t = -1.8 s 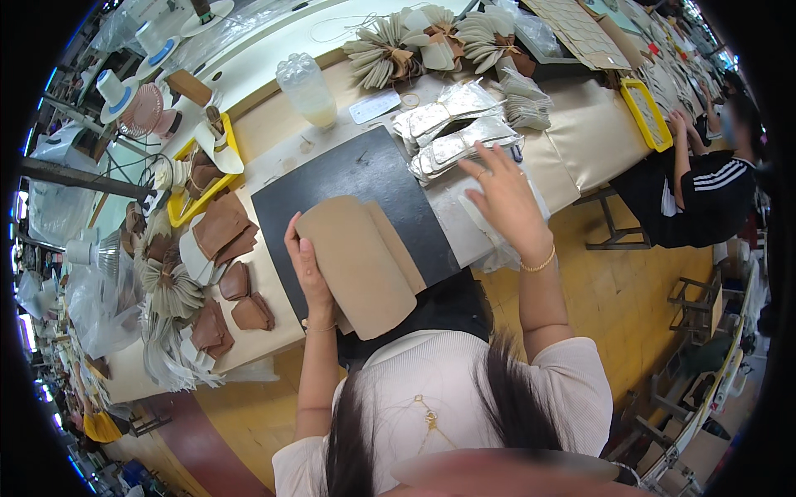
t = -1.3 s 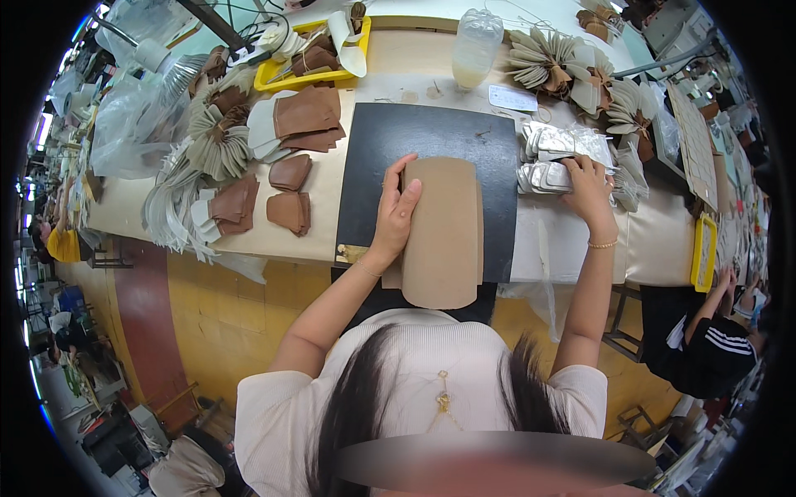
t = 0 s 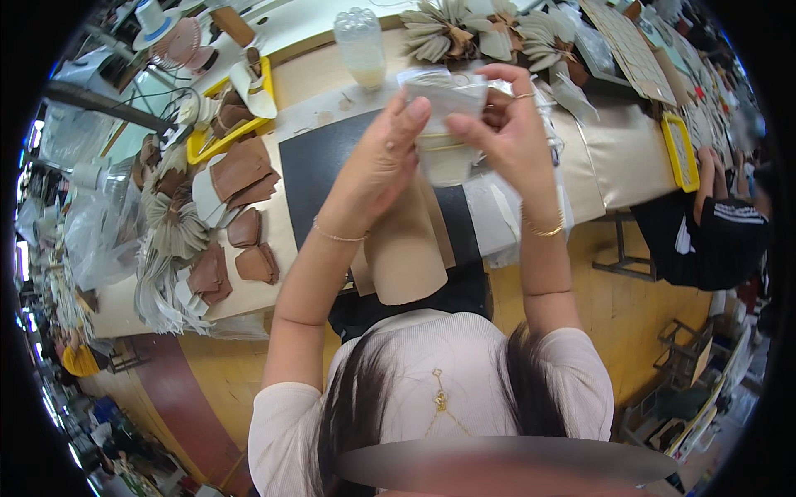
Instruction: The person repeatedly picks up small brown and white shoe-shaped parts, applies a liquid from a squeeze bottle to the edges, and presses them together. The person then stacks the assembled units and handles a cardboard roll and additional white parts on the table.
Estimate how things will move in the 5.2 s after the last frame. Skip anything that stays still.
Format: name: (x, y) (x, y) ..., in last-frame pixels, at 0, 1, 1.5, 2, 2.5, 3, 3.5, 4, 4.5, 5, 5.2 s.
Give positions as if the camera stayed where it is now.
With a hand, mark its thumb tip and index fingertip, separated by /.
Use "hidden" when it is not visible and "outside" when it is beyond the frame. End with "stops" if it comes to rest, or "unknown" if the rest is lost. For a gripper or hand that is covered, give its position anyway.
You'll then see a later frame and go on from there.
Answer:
bundle of grey-white shoe parts: (445, 124) (425, 143) (511, 230) (473, 175) (470, 166) (471, 162) (468, 165) (465, 173) (463, 176) (462, 176) (470, 184)
tan rubber band: (445, 147) (463, 157) (564, 138) (501, 42) (472, 77) stops
left hand: (416, 101)/(429, 89) (456, 168)/(451, 126) (501, 268)/(518, 159) (476, 222)/(467, 144) (470, 213)/(453, 123) (467, 211)/(442, 111) (475, 225)/(445, 113) (480, 170)/(470, 144) (476, 169)/(465, 152) (470, 154)/(457, 152) (456, 134)/(454, 144)
right hand: (446, 121)/(475, 77) (492, 166)/(488, 160) (585, 112)/(576, 114) (490, 64)/(493, 64) (484, 223)/(512, 175) (468, 218)/(498, 153) (475, 205)/(500, 165) (477, 204)/(486, 185) (478, 201)/(479, 185) (481, 207)/(483, 192) (508, 226)/(508, 215)

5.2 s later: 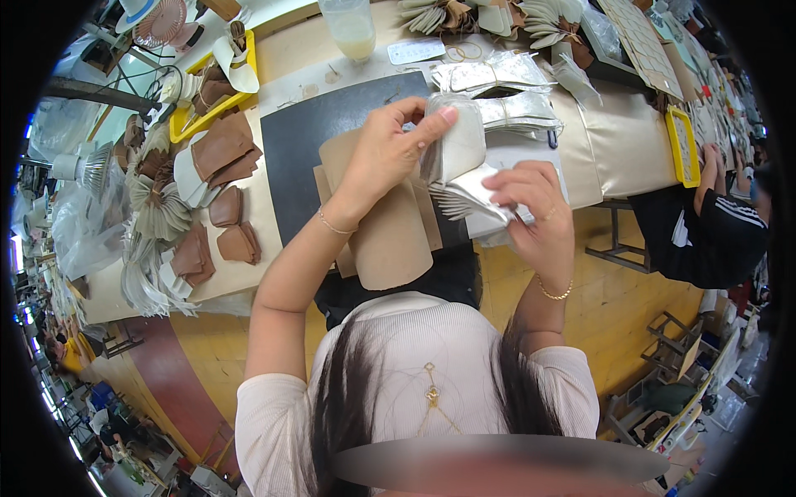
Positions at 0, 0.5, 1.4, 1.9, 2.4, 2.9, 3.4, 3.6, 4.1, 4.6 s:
bundle of grey-white shoe parts: (460, 164) (578, 200) (498, 171) (526, 154) (508, 165) (504, 160) stops
left hand: (445, 109)/(444, 120) (410, 78)/(430, 93) (463, 194)/(464, 94) (450, 145)/(459, 71) (443, 144)/(453, 93) (411, 127)/(407, 84) (375, 119)/(363, 95) (269, 154)/(258, 138) (224, 217)/(215, 199) (224, 217)/(220, 197)
right hand: (499, 210)/(499, 200) (599, 190)/(596, 156) (517, 166)/(520, 138) (545, 160)/(548, 142) (517, 181)/(534, 145) (536, 193)/(537, 163) (537, 193)/(539, 188) (536, 194)/(536, 188) (540, 206)/(542, 198) (521, 187)/(522, 183)

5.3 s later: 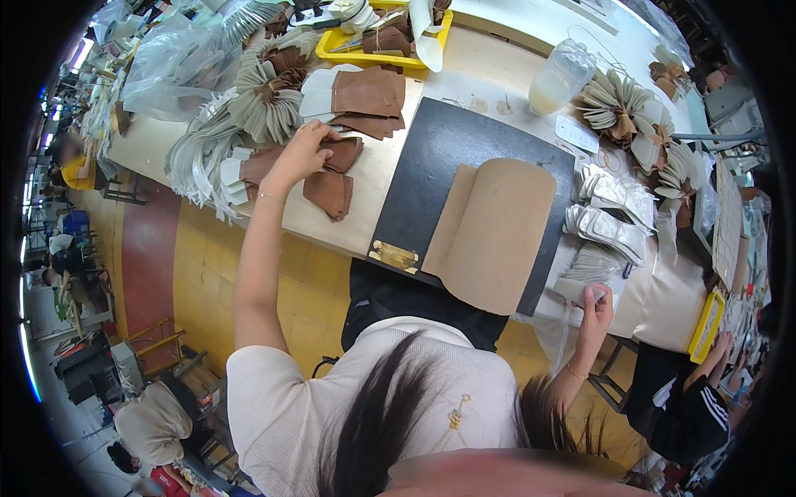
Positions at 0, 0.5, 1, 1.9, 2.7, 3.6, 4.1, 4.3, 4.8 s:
white tapered shoe part: (576, 292) (588, 292) (593, 273) (523, 264) (562, 292) (521, 267) (511, 263) (513, 261) (500, 257)
brown leather piece: (340, 152) (345, 147) (471, 231) (492, 244) (487, 250) (518, 245) hidden hidden hidden
left hand: (328, 153)/(334, 138) (333, 165)/(332, 159) (463, 214)/(464, 205) (475, 207)/(476, 241) (474, 237)/(471, 241) (514, 278)/(497, 271) (508, 276)/(485, 262) (510, 272)/(487, 266) (490, 264)/(464, 252)
right hand: (590, 288)/(588, 286) (602, 290)/(601, 286) (607, 276)/(609, 266) (535, 260)/(578, 227) (555, 307)/(602, 337) (579, 298)/(608, 294) (540, 288)/(560, 281) (546, 293)/(558, 290) (532, 293)/(563, 255)

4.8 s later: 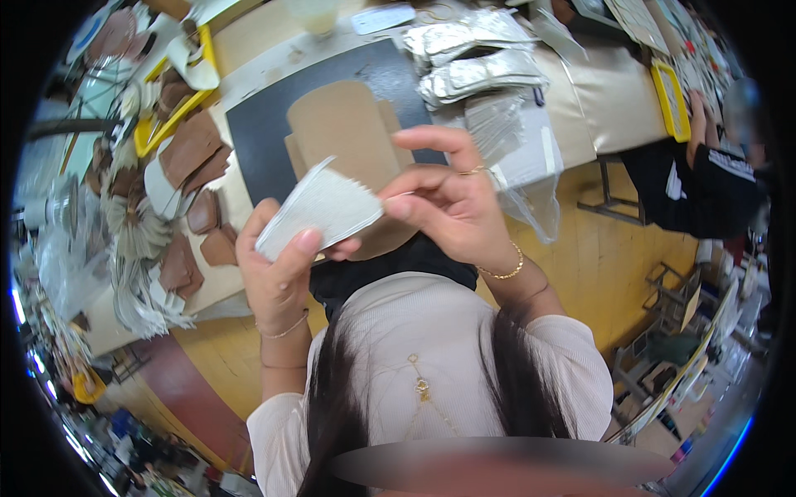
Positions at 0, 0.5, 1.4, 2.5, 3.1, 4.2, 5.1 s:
white tapered shoe part: (321, 211) (387, 198) (663, 321) (382, 177) (337, 205) (344, 198) (351, 188)
brown leather piece: hidden (474, 157) (437, 149) (346, 198) (346, 186) (356, 183) hidden
left hand: (313, 227)/(292, 233) (380, 212)/(378, 204) (431, 215)/(439, 195) (327, 206)/(329, 197) (298, 185)/(338, 197) (332, 201)/(343, 200) (325, 198)/(331, 199)
right hand: (390, 214)/(396, 149) (444, 181)/(438, 157) (605, 354)/(595, 354) (423, 153)/(424, 150) (387, 169)/(400, 170) (379, 168)/(393, 170) (353, 268)/(323, 179)

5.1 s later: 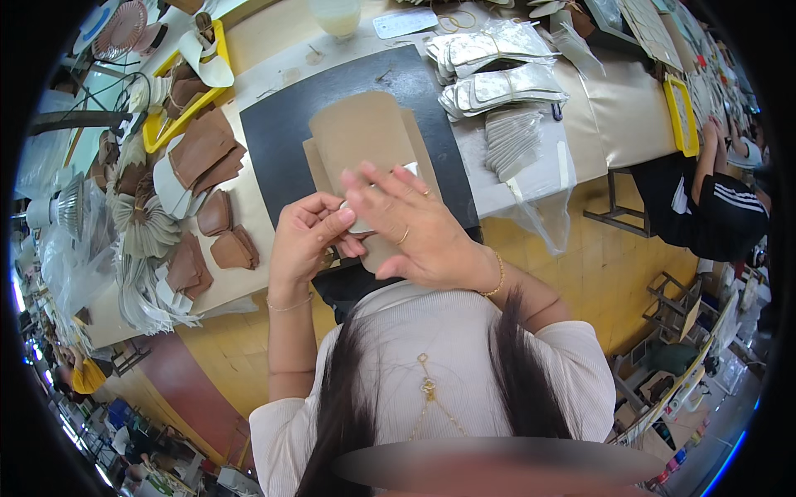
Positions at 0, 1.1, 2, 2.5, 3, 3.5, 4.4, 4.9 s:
white tapered shoe part: (377, 203) (276, 128) stops
white tapered shoe part: hidden (523, 157) (526, 169) (528, 172) (428, 206) (399, 205) (391, 204) (373, 212)
brown leather piece: (234, 248) (234, 248) (235, 255) (269, 260) (365, 210) (361, 207) (384, 217) hidden
left hand: (346, 208)/(351, 209) (221, 252)/(206, 240) (228, 252)/(218, 252) (249, 252)/(248, 250) (326, 194)/(359, 220) (314, 189)/(364, 215) (356, 204)/(360, 224) (350, 204)/(354, 224)
right hand: (375, 283)/(348, 193) (535, 155)/(543, 145) (538, 163)/(548, 174) (551, 168)/(548, 168) (447, 192)/(463, 183) (417, 191)/(440, 191) (412, 189)/(432, 179) (378, 278)/(356, 193)

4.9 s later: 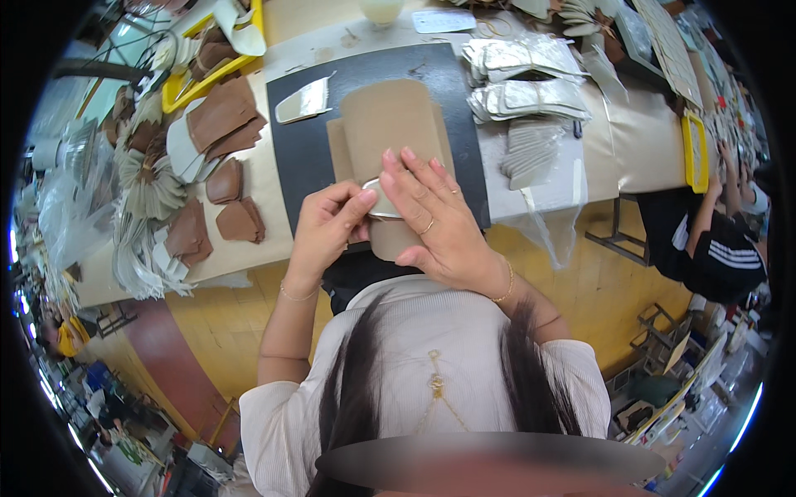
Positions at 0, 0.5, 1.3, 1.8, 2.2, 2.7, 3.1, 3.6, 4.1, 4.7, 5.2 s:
white tapered shoe part: (392, 199) (305, 100) (301, 104) (301, 104) (301, 104) (301, 104) (301, 104) (301, 104) (301, 104) (301, 104) hidden
white tapered shoe part: hidden hidden (533, 175) (536, 184) (543, 188) (487, 163) (418, 189) (412, 192) (411, 191) (400, 189) (300, 99)
brown leather piece: (224, 181) (224, 181) (224, 181) (224, 182) (222, 183) (396, 198) (380, 191) (387, 191) (403, 200) (403, 200) hidden
left hand: (369, 188)/(369, 209) (263, 114)/(281, 127) (218, 185)/(211, 174) (220, 184)/(213, 182) (240, 197)/(232, 198) (379, 176)/(379, 187) (351, 159)/(380, 195) (359, 163)/(377, 199) (381, 192)/(377, 200) (369, 187)/(366, 197) (275, 109)/(266, 121)
right hand: (389, 265)/(380, 177) (529, 179)/(551, 165) (530, 172)/(556, 162) (538, 176)/(549, 179) (557, 174)/(554, 185) (509, 152)/(508, 152) (437, 172)/(451, 176) (431, 173)/(446, 178) (445, 168)/(471, 156) (440, 235)/(436, 146) (548, 170)/(570, 153)

